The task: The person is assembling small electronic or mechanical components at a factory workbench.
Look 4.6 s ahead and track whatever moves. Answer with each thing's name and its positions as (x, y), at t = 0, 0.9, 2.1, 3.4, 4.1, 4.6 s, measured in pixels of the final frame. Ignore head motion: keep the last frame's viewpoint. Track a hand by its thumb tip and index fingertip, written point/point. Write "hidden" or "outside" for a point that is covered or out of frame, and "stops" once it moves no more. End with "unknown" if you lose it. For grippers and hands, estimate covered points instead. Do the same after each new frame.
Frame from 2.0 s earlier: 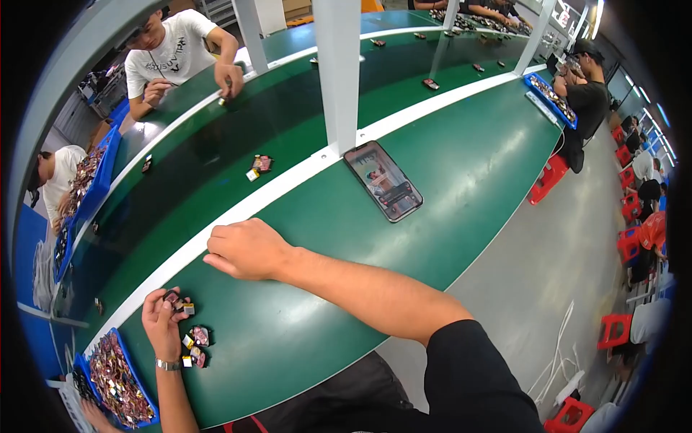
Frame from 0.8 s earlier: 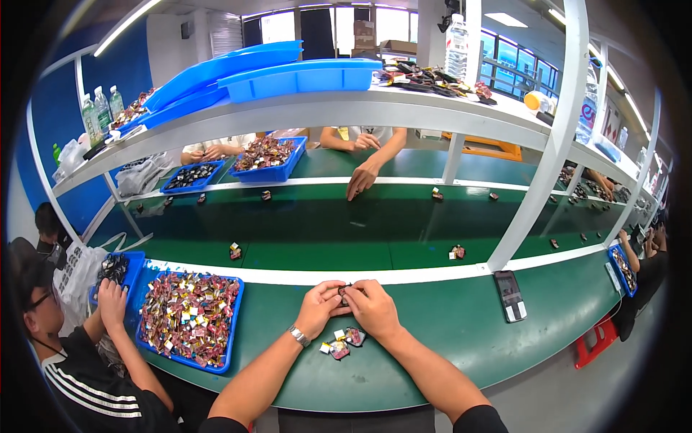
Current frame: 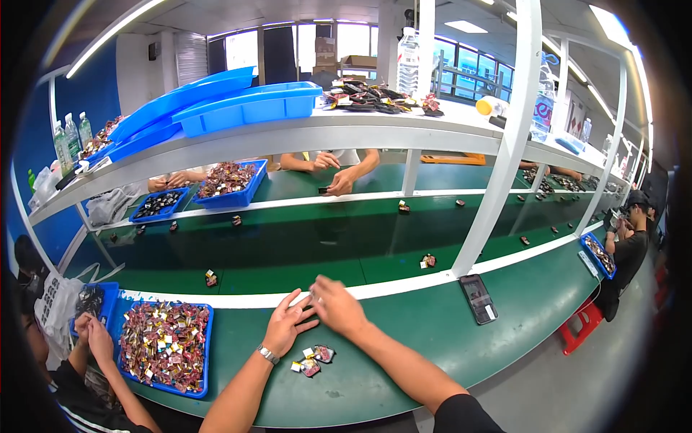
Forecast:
small black and red circuit module: (313, 293) (416, 263) (317, 317) stops
left hand: (300, 308)/(301, 293) (308, 310)/(315, 298) (310, 321)/(315, 311) (310, 322)/(318, 309) (310, 319)/(315, 312) (307, 321)/(313, 314)
right hand: (316, 302)/(315, 287) (413, 264)/(423, 249) (320, 329)/(319, 322) (321, 325)/(319, 321) (318, 326)/(316, 319) (316, 328)/(313, 322)

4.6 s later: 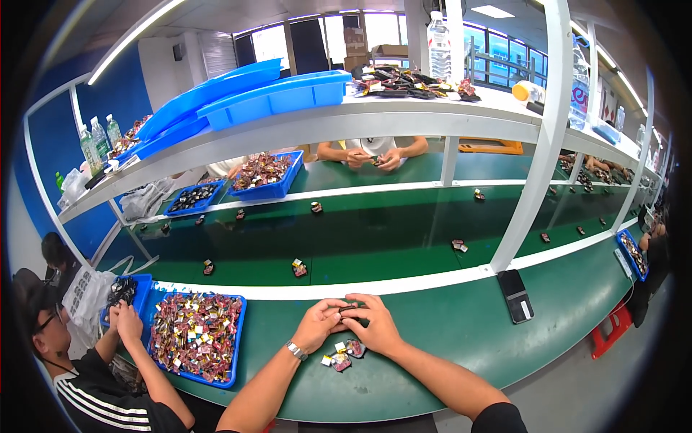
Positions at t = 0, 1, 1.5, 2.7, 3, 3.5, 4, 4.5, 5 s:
small black and red circuit module: (347, 312) (348, 311) (364, 312) (348, 249) (377, 268) stops
small black and red circuit module: (299, 268) (299, 268) (299, 268) (299, 268) (309, 270) (286, 333) (292, 326) (295, 322) (307, 320)
right hand: (347, 320)/(345, 314) (348, 314)/(349, 307) (352, 310)/(352, 304) (396, 247)/(405, 235) (340, 271)/(355, 256) (347, 326)/(341, 299) (348, 311)/(345, 297) (347, 309)/(343, 302) (347, 314)/(346, 310)

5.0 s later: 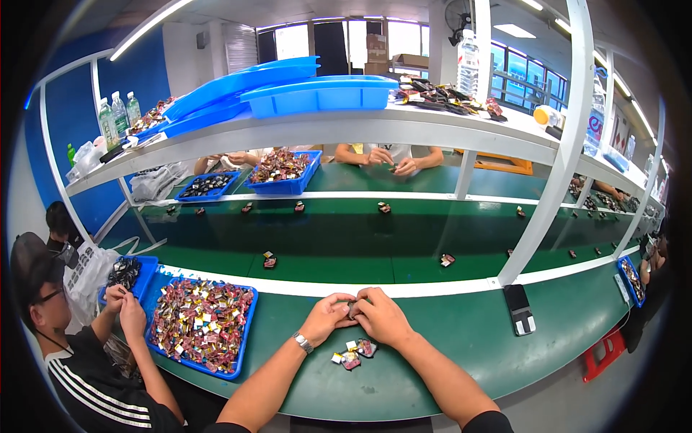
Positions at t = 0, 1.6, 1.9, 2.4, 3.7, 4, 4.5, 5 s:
right hand: (359, 315)/(359, 311) (351, 315)/(350, 311) (351, 314)/(349, 309) (350, 316)/(346, 308) (352, 311)/(354, 305) (352, 312)/(354, 305) (352, 312)/(354, 305) (361, 300)/(362, 294)

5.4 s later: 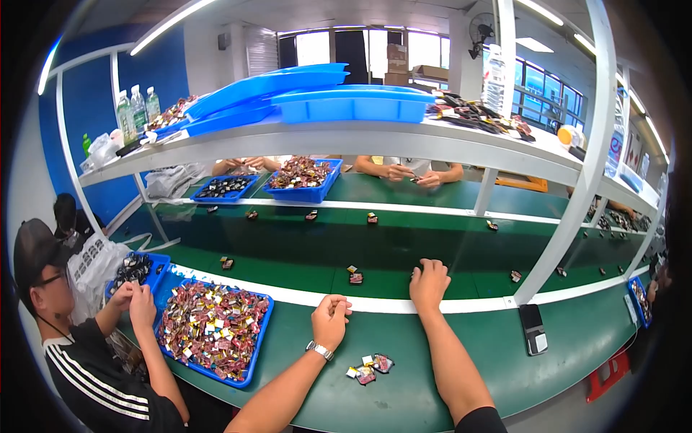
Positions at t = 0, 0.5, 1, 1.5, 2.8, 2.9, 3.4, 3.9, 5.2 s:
small black and red circuit module: (417, 272) (470, 279) stops
small black and red circuit module: (355, 276) (362, 291) (373, 330) (377, 329) (383, 326) (381, 327) (380, 326) stops
left hand: (343, 302)/(347, 300) (347, 301)/(349, 299) (368, 316)/(378, 320) (367, 320)/(373, 307) (367, 326)/(375, 316) (366, 325)/(375, 316) (366, 323)/(373, 315) stops
right hand: (410, 270)/(418, 264) (368, 296)/(381, 277) (383, 330)/(376, 310) (385, 330)/(376, 317) (376, 332)/(375, 327) (374, 332)/(374, 327) (374, 330)/(372, 323) stops

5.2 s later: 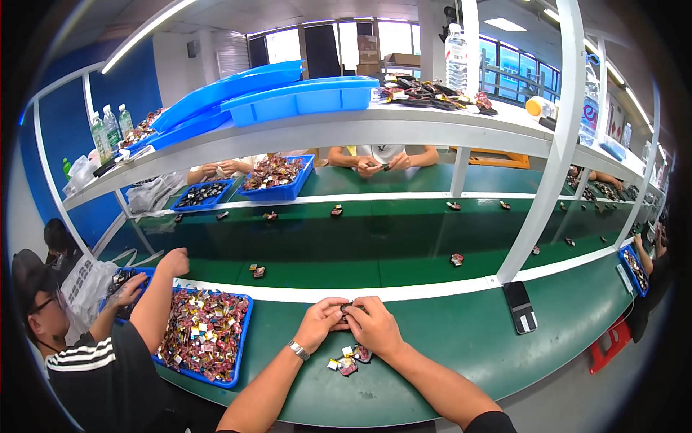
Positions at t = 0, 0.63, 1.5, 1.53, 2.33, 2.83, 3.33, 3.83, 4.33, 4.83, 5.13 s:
small black and red circuit module: (346, 311) (344, 311) (353, 310) (354, 309) (353, 309) (363, 308) (351, 311) (345, 313) (338, 314) (347, 316) (352, 316)

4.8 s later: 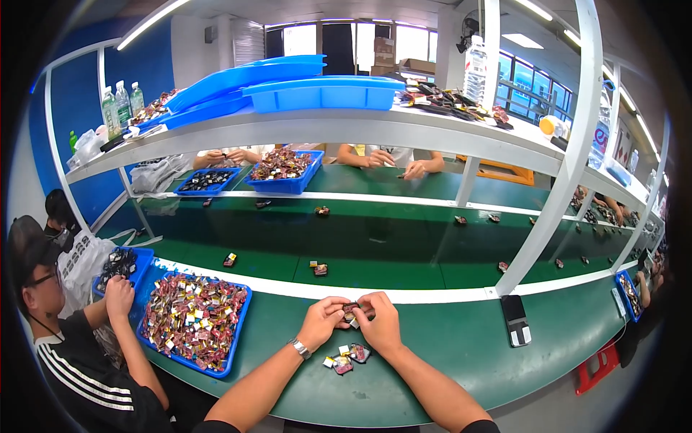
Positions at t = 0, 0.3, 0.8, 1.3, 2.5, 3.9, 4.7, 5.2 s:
small black and red circuit module: (351, 314) (356, 314) (354, 320) (379, 275) (412, 269) stops
small black and red circuit module: (319, 268) (319, 268) (319, 268) (319, 268) (337, 320) (350, 316) stops
left hand: (342, 311)/(349, 302) (346, 312)/(349, 304) (343, 311)/(344, 305) (336, 297)/(337, 290) (342, 305)/(352, 301) (345, 320)/(352, 306) (343, 315)/(351, 304) (342, 313)/(349, 304)
right hand: (356, 310)/(357, 304) (356, 309)/(359, 301) (348, 311)/(352, 305) (389, 268)/(391, 264) (357, 322)/(352, 298) (356, 319)/(357, 316) (353, 319)/(353, 315) (351, 320)/(349, 314)

